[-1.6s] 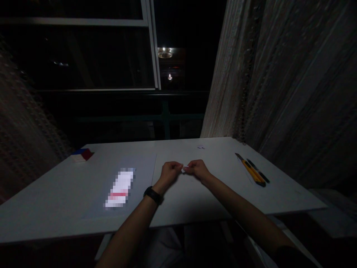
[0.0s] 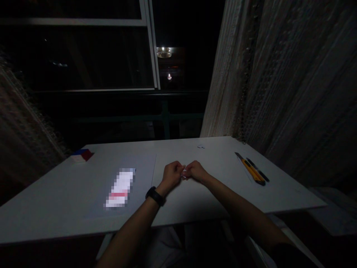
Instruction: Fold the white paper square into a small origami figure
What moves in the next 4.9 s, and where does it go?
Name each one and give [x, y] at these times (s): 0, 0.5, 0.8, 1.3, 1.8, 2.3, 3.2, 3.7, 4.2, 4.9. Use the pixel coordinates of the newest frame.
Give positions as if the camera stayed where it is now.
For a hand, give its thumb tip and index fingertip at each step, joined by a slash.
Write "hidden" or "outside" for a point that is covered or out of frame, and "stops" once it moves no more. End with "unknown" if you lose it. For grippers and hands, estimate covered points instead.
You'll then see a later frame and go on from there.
small folded white paper: [184, 172] [183, 164] [182, 162] [183, 164] [182, 165] [182, 165] [181, 165] [180, 167] [181, 166] [186, 165]
right hand: [179, 174]/[185, 176] [189, 165]/[185, 161] [187, 167]/[183, 159] [184, 166]/[186, 158] [183, 169]/[183, 162] [181, 170]/[184, 164] [183, 169]/[184, 156] [183, 173]/[180, 164] [185, 167]/[182, 161] [183, 168]/[186, 167]

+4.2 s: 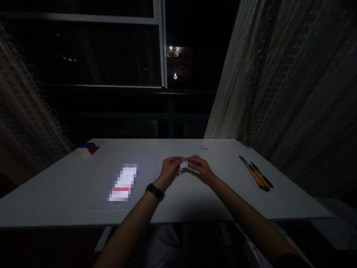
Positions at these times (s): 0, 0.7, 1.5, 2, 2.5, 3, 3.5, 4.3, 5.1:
left hand: [184, 159]/[184, 159] [188, 164]/[187, 164] [184, 161]/[183, 163] [190, 167]/[187, 160] [188, 163]/[187, 160] [188, 165]/[187, 161] [189, 165]/[188, 163] stops

